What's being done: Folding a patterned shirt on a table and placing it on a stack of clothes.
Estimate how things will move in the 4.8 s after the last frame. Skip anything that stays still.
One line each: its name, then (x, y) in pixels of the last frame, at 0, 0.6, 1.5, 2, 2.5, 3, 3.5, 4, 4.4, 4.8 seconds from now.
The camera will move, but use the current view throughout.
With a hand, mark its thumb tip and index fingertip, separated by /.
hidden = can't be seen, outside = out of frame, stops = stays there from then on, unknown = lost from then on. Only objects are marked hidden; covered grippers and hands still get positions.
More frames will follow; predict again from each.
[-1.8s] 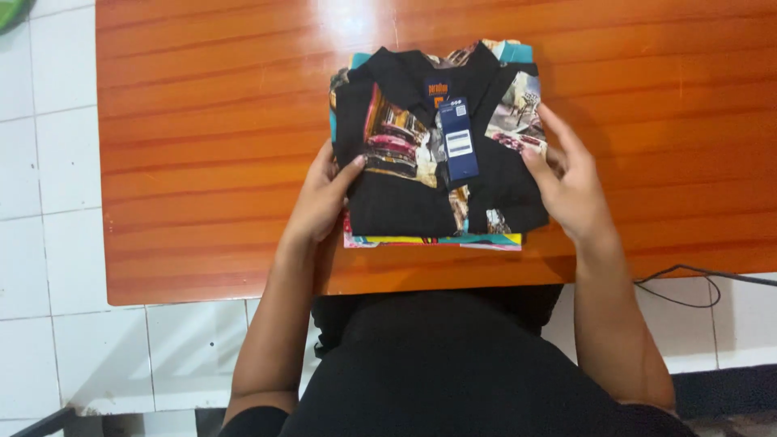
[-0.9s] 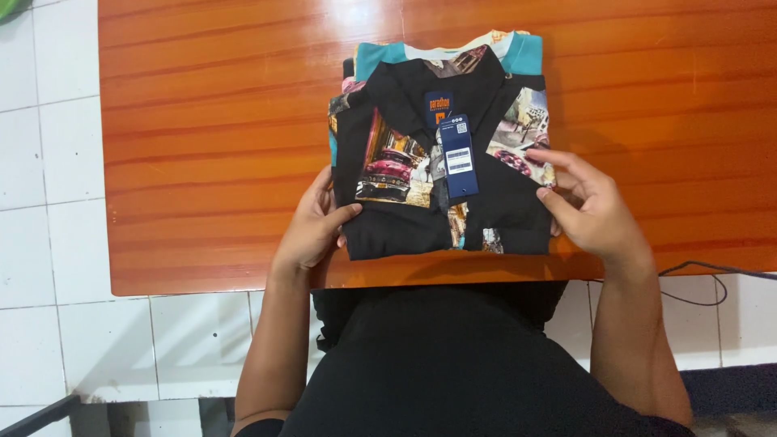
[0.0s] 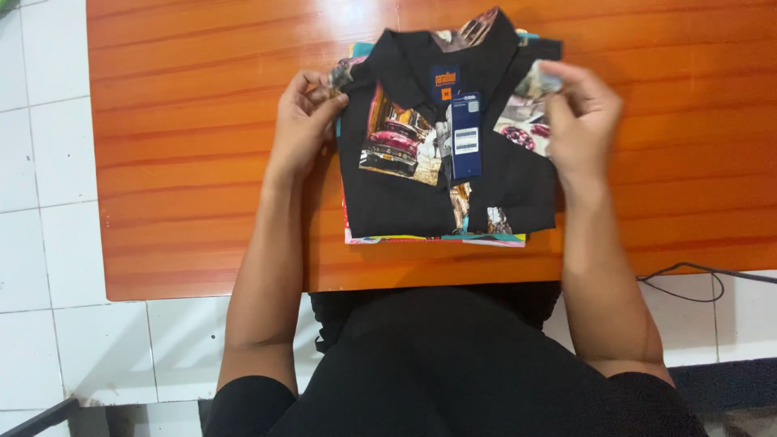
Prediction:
black patterned shirt with blue tag: (447, 138) (439, 136) (441, 161) (444, 175) (443, 180) (443, 180) (438, 182) (437, 213) stops
stack of folded colorful clothes: (436, 144) (436, 144) (436, 144) (436, 144) (436, 144) (436, 144) (436, 182) (436, 213) stops
left hand: (342, 95)/(328, 88) (354, 78)/(342, 45) (403, 247)/(394, 218) (377, 276)/(381, 266) (415, 240)/(419, 224) (445, 109)/(448, 78) (447, 108)/(424, 80) (441, 141)/(415, 122) (433, 120)/(409, 121) (434, 121)/(407, 128)
right hand: (544, 94)/(539, 69) (503, 79)/(530, 35) (501, 214)/(513, 170) (507, 271)/(490, 251) (481, 211)/(471, 194) (472, 96)/(467, 74) (456, 92)/(456, 87) (446, 119)/(453, 117) (444, 113)/(449, 113) (443, 114)/(453, 120)

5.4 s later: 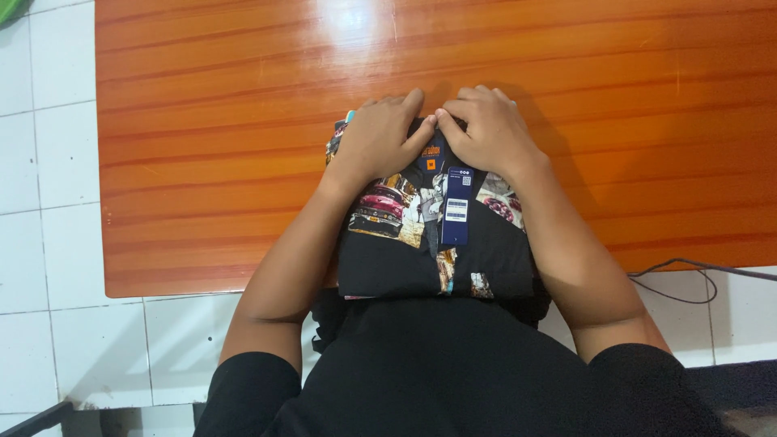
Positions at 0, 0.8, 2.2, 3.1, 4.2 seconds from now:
left hand: (434, 119)/(411, 118) (434, 119)/(411, 123) (436, 119)/(412, 116) (437, 115)/(420, 44) (369, 67)/(367, 80)
right hand: (441, 116)/(448, 123) (440, 116)/(449, 116) (437, 112)/(449, 111) (435, 115)/(440, 93) (486, 69)/(487, 80)

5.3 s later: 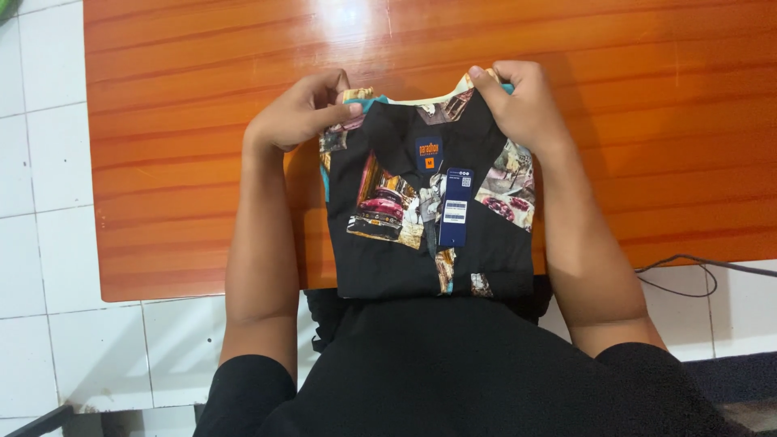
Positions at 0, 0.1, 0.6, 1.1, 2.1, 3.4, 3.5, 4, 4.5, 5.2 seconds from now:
black patterned shirt with blue tag: (431, 200) (432, 199) (434, 199) (432, 199) (433, 199) (424, 143) stops
stack of folded colorful clothes: (430, 195) (431, 195) (433, 194) (431, 194) (432, 194) (425, 141) stops
left hand: (357, 111)/(340, 109) (360, 112)/(357, 104) (358, 116)/(365, 110) (358, 121)/(371, 107) (358, 124)/(372, 101) (340, 74)/(321, 27) (319, 49)/(305, 20) (422, 110)/(420, 69) (401, 118)/(393, 96) (419, 110)/(408, 75)
right hand: (473, 73)/(500, 104) (476, 72)/(500, 101) (487, 91)/(485, 98) (488, 93)/(489, 104) (485, 94)/(487, 100) (476, 75)/(507, 21) (483, 68)/(517, 11) (442, 93)/(449, 51) (444, 131)/(440, 114) (436, 117)/(444, 114)

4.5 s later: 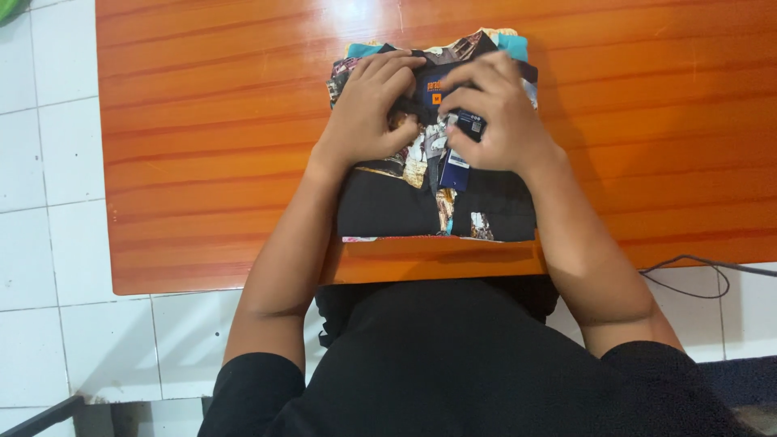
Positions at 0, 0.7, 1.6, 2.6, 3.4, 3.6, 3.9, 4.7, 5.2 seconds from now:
left hand: (410, 116)/(402, 95) (427, 108)/(417, 74) (421, 124)/(418, 115) (427, 115)/(430, 105) (432, 153)/(428, 112) (435, 153)/(424, 114) (437, 146)/(415, 121) (434, 122)/(415, 120) (438, 132)/(418, 121)
right hand: (452, 129)/(448, 112) (444, 115)/(452, 112) (453, 120)/(457, 111) (449, 122)/(454, 115) (450, 130)/(453, 114) (453, 132)/(450, 117) (451, 129)/(450, 118) (445, 132)/(457, 118) (448, 119)/(452, 113)

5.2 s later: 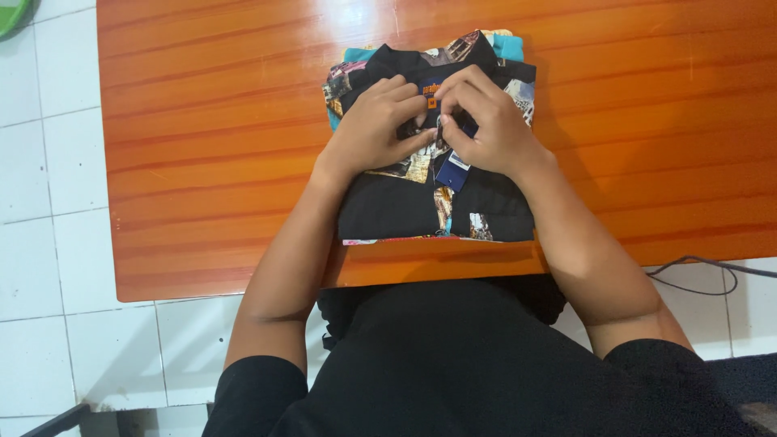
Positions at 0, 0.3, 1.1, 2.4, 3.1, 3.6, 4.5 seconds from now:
left hand: (435, 134)/(415, 124) (435, 134)/(418, 121) (434, 135)/(417, 123) (437, 138)/(422, 120) (438, 131)/(419, 117) (408, 164)/(401, 139) (408, 176)/(394, 139)
right hand: (444, 121)/(448, 116) (429, 131)/(436, 122) (443, 139)/(438, 127) (440, 141)/(438, 128) (412, 206)/(418, 149) (458, 214)/(475, 156) (460, 207)/(473, 153)

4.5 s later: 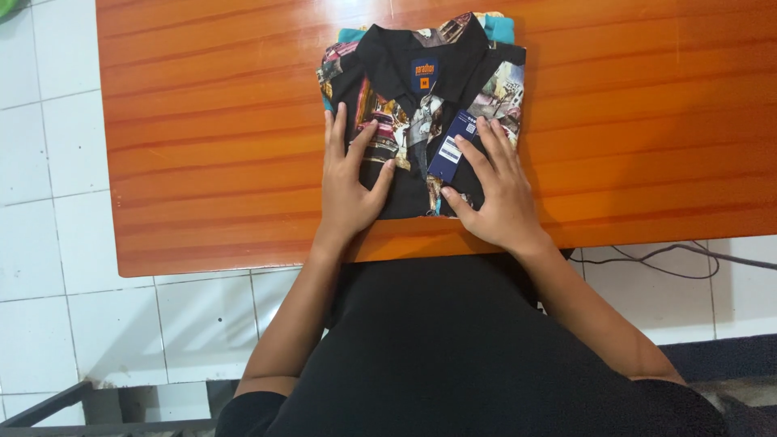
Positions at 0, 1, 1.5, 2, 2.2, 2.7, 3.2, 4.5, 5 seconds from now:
black patterned shirt with blue tag: (425, 124) (425, 124) (425, 124) (425, 124) (425, 124) (421, 128) (423, 123) (426, 174) (420, 180)
stack of folded colorful clothes: (424, 124) (424, 124) (424, 124) (424, 124) (424, 124) (420, 131) (422, 124) (425, 172) (419, 178)
left hand: (390, 163)/(375, 124) (423, 214)/(405, 153) (438, 225)/(408, 148) (443, 225)/(408, 144) (439, 216)/(412, 149) (447, 226)/(405, 152) (410, 184)/(405, 141) (396, 240)/(412, 200) (398, 108)/(391, 82)
right hand: (444, 194)/(456, 139) (450, 228)/(449, 141) (453, 222)/(448, 144) (451, 223)/(449, 141) (441, 231)/(444, 141) (458, 207)/(436, 150) (456, 202)/(430, 141) (470, 255)/(435, 202) (440, 87)/(446, 50)

